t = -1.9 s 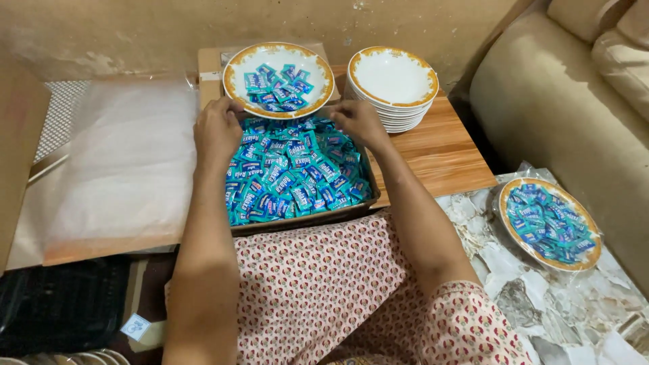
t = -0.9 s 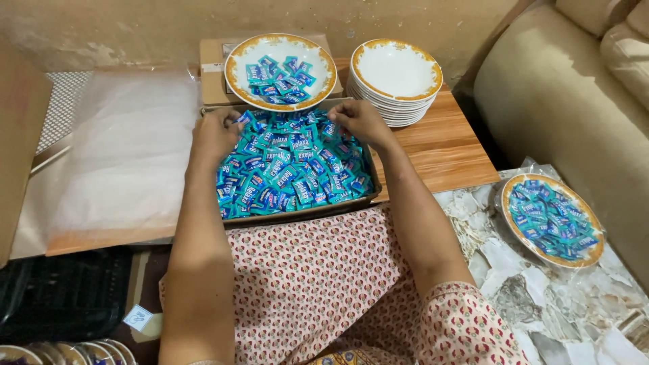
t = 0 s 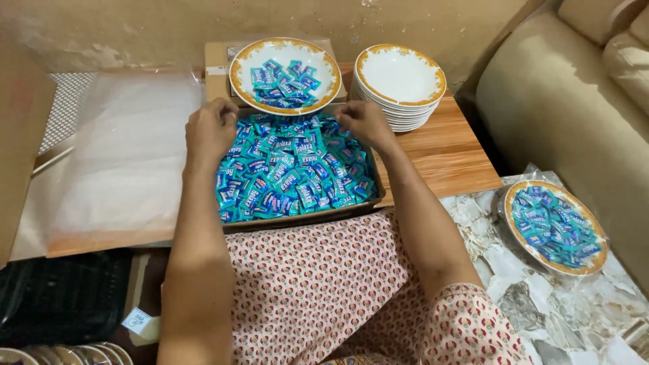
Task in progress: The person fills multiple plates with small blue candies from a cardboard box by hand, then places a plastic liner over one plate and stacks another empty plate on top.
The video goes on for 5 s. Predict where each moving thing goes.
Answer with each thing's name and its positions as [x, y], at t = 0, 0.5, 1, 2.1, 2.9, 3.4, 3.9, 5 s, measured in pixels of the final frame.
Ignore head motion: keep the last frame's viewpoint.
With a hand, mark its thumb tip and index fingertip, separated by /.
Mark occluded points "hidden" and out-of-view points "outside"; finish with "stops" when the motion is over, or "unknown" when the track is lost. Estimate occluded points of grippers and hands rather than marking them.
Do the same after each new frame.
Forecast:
left hand: [230, 117]/[236, 115] [266, 154]/[268, 138] [248, 136]/[253, 129] [249, 117]/[260, 105] [244, 124]/[255, 115] [244, 128]/[254, 117] [246, 131]/[254, 120] [251, 146]/[258, 135]
right hand: [339, 119]/[337, 115] [331, 145]/[327, 136] [343, 131]/[334, 114] [283, 100]/[284, 99] [284, 93]/[274, 83] [288, 96]/[277, 63] [296, 86]/[278, 70] [342, 137]/[339, 134]

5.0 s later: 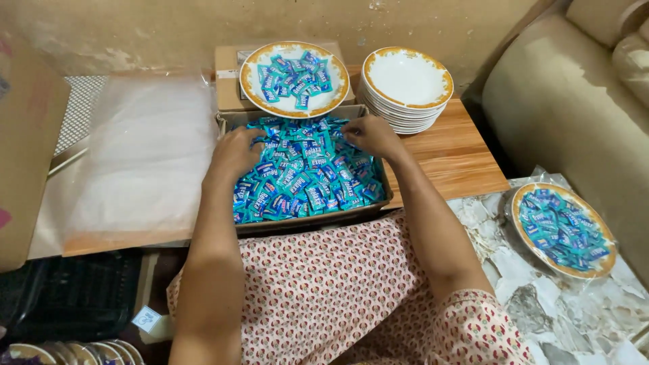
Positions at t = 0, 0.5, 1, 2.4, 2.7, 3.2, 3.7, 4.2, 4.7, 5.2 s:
blue wrapped candy: hidden hidden hidden hidden hidden hidden [265, 138] [269, 112] [290, 104] [290, 104]
blue wrapped candy: hidden hidden hidden hidden hidden hidden [340, 142] [341, 108] [313, 100] [313, 100]
left hand: [258, 147]/[264, 136] [262, 156]/[266, 142] [248, 134]/[256, 126] [272, 162]/[266, 131] [244, 127]/[250, 126] [273, 146]/[268, 134] [258, 144]/[257, 141] [257, 108]/[256, 106] [252, 119]/[254, 113] [256, 150]/[261, 140]
right hand: [348, 138]/[344, 135] [346, 159]/[342, 147] [350, 138]/[352, 137] [340, 155]/[337, 141] [342, 150]/[340, 142] [342, 156]/[339, 143] [348, 148]/[348, 143] [352, 110]/[350, 103] [351, 127]/[353, 124] [344, 152]/[342, 143]

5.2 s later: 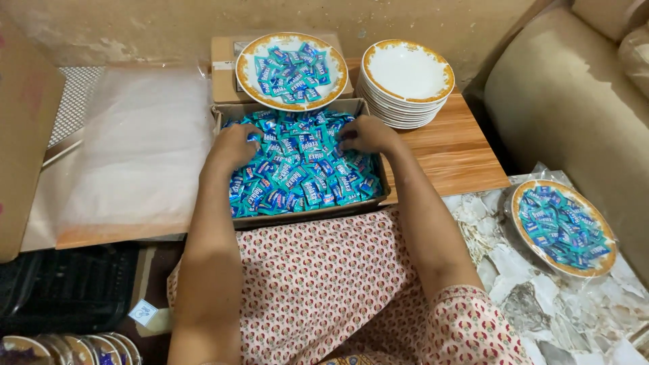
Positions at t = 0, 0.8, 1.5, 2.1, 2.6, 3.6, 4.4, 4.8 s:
blue wrapped candy: [340, 142] [337, 105] hidden hidden hidden hidden hidden hidden
blue wrapped candy: hidden hidden hidden [257, 126] [274, 100] hidden hidden hidden
blue wrapped candy: hidden hidden hidden [343, 130] [329, 91] hidden hidden hidden
blue wrapped candy: hidden hidden hidden hidden hidden [264, 140] [257, 107] hidden
left hand: [254, 145]/[258, 134] [264, 108]/[267, 98] [264, 150]/[269, 133] [253, 132]/[257, 121] [266, 102]/[265, 93] [260, 146]/[263, 138] [249, 112]/[249, 101] [251, 100]/[254, 89]
right hand: [343, 148]/[341, 138] [348, 99]/[345, 90] [338, 151]/[335, 138] [344, 120]/[336, 109] [336, 92]/[340, 64] [336, 144]/[331, 132] [347, 111]/[345, 104] [340, 94]/[331, 85]

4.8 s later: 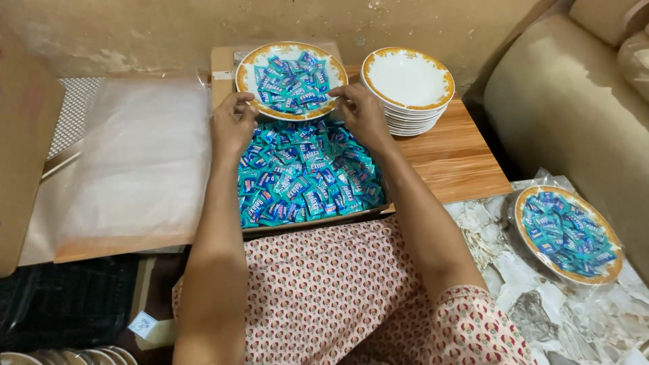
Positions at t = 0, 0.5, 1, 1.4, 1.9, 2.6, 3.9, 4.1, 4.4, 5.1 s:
blue wrapped candy: hidden hidden hidden hidden hidden hidden [339, 127] [330, 103] hidden hidden
left hand: [250, 110]/[253, 100] [249, 139]/[254, 136] [252, 141]/[255, 137] [252, 143]/[255, 139] [251, 144]/[255, 139] [243, 150]/[250, 142] [248, 123]/[247, 119] [262, 117]/[265, 110] [246, 116]/[252, 111] [247, 153]/[254, 146]
right hand: [339, 103]/[329, 95] [291, 103]/[292, 104] [283, 100]/[281, 97] [282, 96]/[280, 85] [275, 98]/[271, 84] [342, 135]/[339, 129] [344, 131]/[342, 117] [334, 110]/[331, 94] [353, 115]/[345, 106] [337, 156]/[335, 145]

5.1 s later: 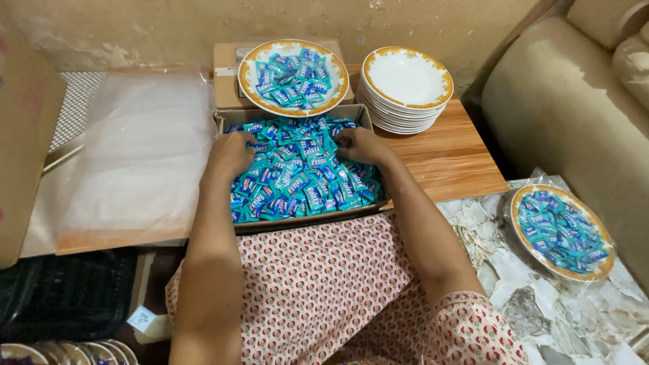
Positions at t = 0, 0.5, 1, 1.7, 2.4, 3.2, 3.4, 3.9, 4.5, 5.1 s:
blue wrapped candy: [258, 148] [254, 131] hidden hidden hidden hidden hidden hidden hidden hidden
left hand: [247, 150]/[254, 143] [248, 142]/[251, 129] [268, 105]/[268, 97] [262, 153]/[264, 147] [248, 139]/[253, 135] [245, 136]/[248, 122] [251, 148]/[254, 126] [248, 139]/[255, 131] [243, 137]/[244, 126] [259, 115]/[266, 105]
right hand: [337, 154]/[335, 142] [357, 130]/[352, 122] [344, 100]/[338, 89] [343, 141]/[334, 136] [352, 131]/[349, 124] [353, 138]/[349, 128] [343, 150]/[338, 133] [345, 142]/[341, 139] [345, 133]/[342, 125] [344, 112]/[336, 105]

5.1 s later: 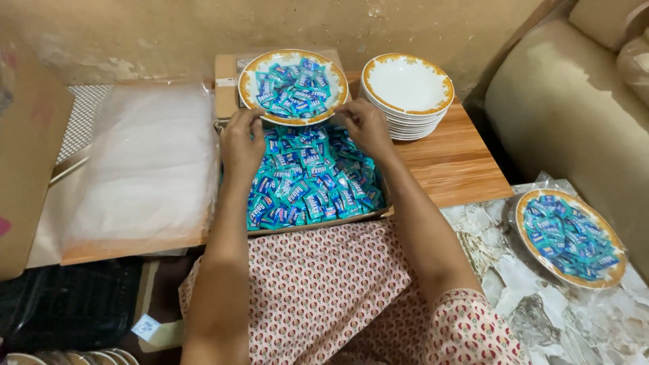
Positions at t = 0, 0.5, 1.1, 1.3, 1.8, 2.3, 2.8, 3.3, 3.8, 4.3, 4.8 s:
left hand: [258, 124]/[265, 114] [267, 162]/[266, 149] [262, 159]/[262, 152] [259, 150]/[260, 147] [282, 99]/[283, 92] [260, 151]/[264, 144] [262, 156]/[267, 151] stops
right hand: [343, 119]/[335, 113] [341, 157]/[336, 148] [341, 143]/[337, 138] [341, 143]/[340, 138] [331, 100]/[328, 89] [296, 110]/[292, 106] [286, 108]/[292, 99] [278, 102]/[283, 83] [281, 93]/[278, 74] [312, 111]/[300, 92] [295, 103]/[288, 83]

